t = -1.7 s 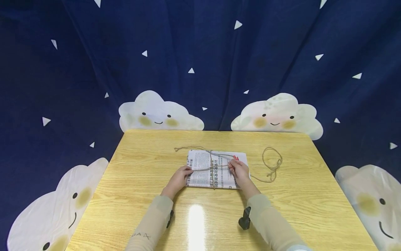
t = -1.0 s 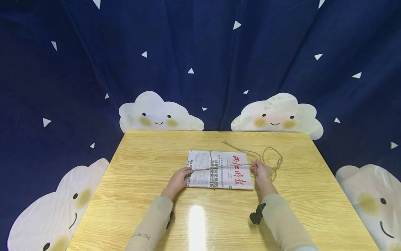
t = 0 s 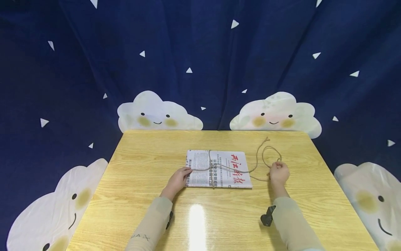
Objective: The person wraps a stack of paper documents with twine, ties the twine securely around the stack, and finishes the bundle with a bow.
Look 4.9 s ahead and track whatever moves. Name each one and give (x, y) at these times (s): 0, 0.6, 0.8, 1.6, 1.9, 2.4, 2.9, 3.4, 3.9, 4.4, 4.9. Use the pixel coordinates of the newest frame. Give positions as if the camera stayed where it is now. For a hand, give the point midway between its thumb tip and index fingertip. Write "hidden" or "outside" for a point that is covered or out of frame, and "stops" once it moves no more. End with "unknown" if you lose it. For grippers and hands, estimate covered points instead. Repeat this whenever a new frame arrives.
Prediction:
brown twine: (224, 167) (224, 167) (224, 167) (224, 167) (223, 167) (222, 166) (217, 165) (215, 166) stops
right hand: (274, 165) (276, 176) (286, 168) (271, 148) (250, 146) (223, 152) (214, 155) (210, 160) (211, 168) stops

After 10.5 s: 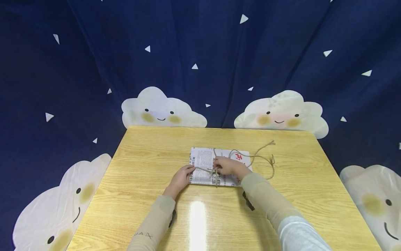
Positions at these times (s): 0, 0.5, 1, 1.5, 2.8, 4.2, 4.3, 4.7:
right hand: (218, 169) (216, 164) (220, 168) (218, 167) (219, 165) (248, 191) (252, 193) (263, 201)

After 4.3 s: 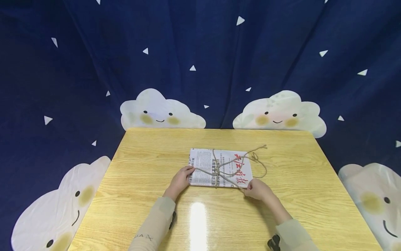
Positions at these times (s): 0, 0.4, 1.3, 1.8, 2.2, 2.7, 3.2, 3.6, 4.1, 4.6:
left hand: (194, 171) (194, 171) (203, 171) (224, 184) (222, 184) (223, 186) (224, 188) (224, 193) (225, 188) (214, 185)
right hand: (251, 193) (262, 201) (254, 159) (246, 156) (246, 160) (247, 161) (249, 156) (244, 157) (239, 157) (243, 168)

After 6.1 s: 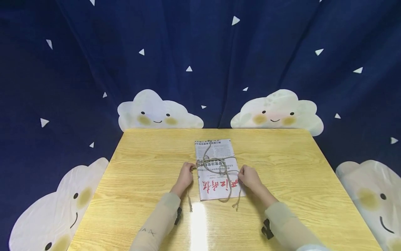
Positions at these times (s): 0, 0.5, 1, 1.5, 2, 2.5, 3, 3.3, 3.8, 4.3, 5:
left hand: (195, 167) (189, 166) (179, 167) (199, 164) (197, 168) (196, 168) (191, 166) (196, 166) (200, 171) (204, 167) (198, 168)
right hand: (242, 175) (261, 160) (266, 166) (234, 165) (232, 167) (238, 163) (239, 165) (233, 162) (232, 165) (239, 167) (243, 169)

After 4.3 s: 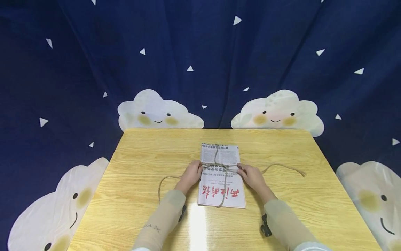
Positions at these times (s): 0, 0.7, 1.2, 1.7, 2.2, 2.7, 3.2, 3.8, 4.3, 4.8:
left hand: (204, 167) (198, 168) (197, 169) (202, 168) (204, 170) (204, 170) (204, 170) (204, 170) (193, 170) (164, 194)
right hand: (239, 168) (243, 170) (245, 170) (244, 172) (264, 172) (265, 162) (246, 152) (228, 161) (236, 162) (238, 174)

